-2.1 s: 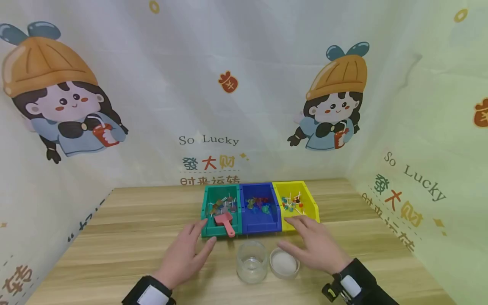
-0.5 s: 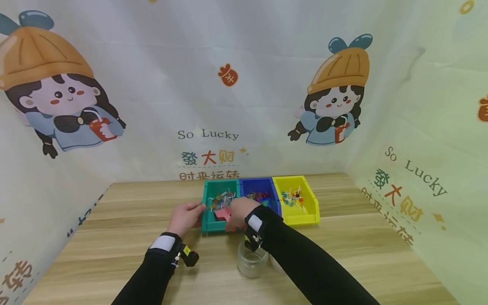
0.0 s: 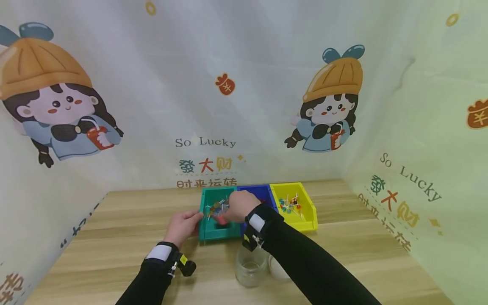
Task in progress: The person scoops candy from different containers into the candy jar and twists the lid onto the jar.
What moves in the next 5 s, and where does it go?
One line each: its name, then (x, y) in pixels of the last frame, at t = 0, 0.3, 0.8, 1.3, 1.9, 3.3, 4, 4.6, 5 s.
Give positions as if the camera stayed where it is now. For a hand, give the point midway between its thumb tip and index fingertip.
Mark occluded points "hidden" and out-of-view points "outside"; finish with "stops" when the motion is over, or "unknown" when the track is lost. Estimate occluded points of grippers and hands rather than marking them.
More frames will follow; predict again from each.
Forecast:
pink plastic scoop: (223, 219) (224, 223) hidden hidden hidden (217, 206) (221, 202) (224, 199) (229, 198)
right hand: (224, 212) (222, 214) (220, 205) (217, 207) (213, 208) (219, 214) (225, 213) (232, 208) (239, 204)

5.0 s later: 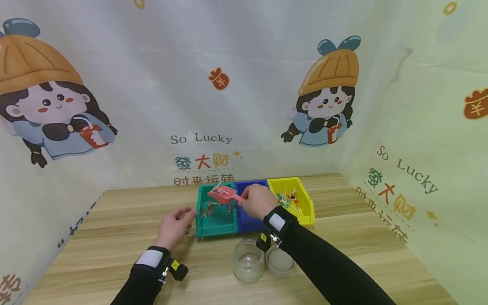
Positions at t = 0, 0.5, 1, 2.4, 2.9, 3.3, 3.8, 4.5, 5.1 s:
pink plastic scoop: (226, 195) (239, 195) (246, 198) (268, 213) (272, 222) (273, 231) (272, 238) (268, 239) (267, 237)
left hand: (192, 206) (189, 202) (198, 209) (239, 244) (241, 249) stops
right hand: (235, 200) (248, 197) (256, 199) (280, 212) (284, 219) (285, 225) (282, 228) (275, 224) (274, 222)

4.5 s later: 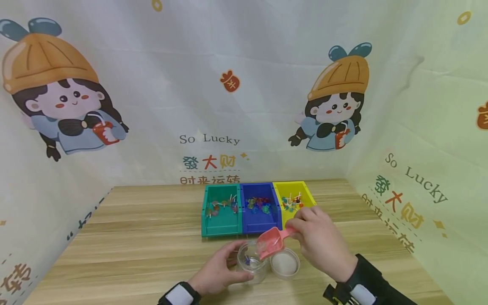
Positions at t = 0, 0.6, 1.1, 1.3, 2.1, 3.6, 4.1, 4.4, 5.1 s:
pink plastic scoop: (273, 241) (272, 239) (275, 240) (273, 240) (274, 221) (281, 200) (274, 205) (272, 211) (266, 216)
left hand: (246, 250) (246, 250) (246, 250) (246, 250) (231, 229) (198, 201) (202, 202) stops
right hand: (280, 226) (280, 224) (285, 228) (285, 229) (288, 221) (287, 207) (279, 209) (274, 212) (264, 210)

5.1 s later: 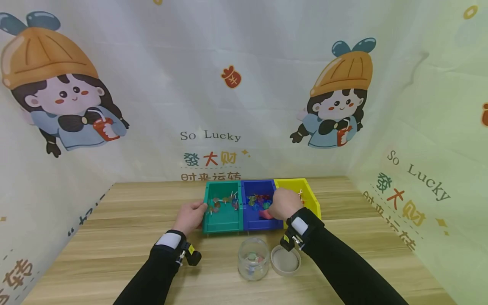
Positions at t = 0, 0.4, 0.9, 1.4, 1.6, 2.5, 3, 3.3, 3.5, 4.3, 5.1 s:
pink plastic scoop: (267, 213) (264, 208) (260, 204) (257, 208) (256, 205) (254, 202) (254, 199) (255, 195) (256, 196) (263, 199) (264, 199)
right hand: (265, 207) (263, 202) (261, 201) (259, 200) (257, 202) (254, 205) (255, 203) (256, 201) (257, 201) (264, 207) (267, 209)

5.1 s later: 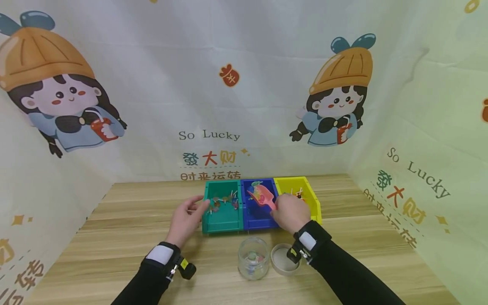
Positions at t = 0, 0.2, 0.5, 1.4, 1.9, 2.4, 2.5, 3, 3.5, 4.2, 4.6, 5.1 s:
pink plastic scoop: (264, 197) (266, 198) (271, 199) (277, 201) (282, 206) (285, 214) (284, 217) (283, 231) (277, 244) (273, 238) (274, 237) (276, 234)
left hand: (204, 195) (209, 199) (216, 206) (235, 237) (242, 243) (246, 246) stops
right hand: (267, 208) (268, 209) (272, 210) (282, 211) (288, 216) (292, 223) (292, 225) (292, 235) (287, 236) (279, 228) (282, 228) (286, 229)

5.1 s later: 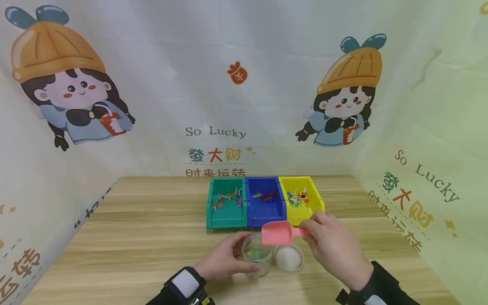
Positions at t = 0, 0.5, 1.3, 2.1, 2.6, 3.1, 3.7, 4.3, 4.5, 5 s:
pink plastic scoop: (280, 232) (282, 217) (302, 193) (315, 197) (312, 206) (304, 207) (296, 200) (294, 199) (294, 198) (295, 195)
left hand: (250, 242) (242, 221) (214, 192) (208, 198) (208, 202) (207, 204) (209, 200) stops
right hand: (291, 228) (293, 218) (308, 201) (315, 201) (313, 205) (306, 203) (292, 200) stops

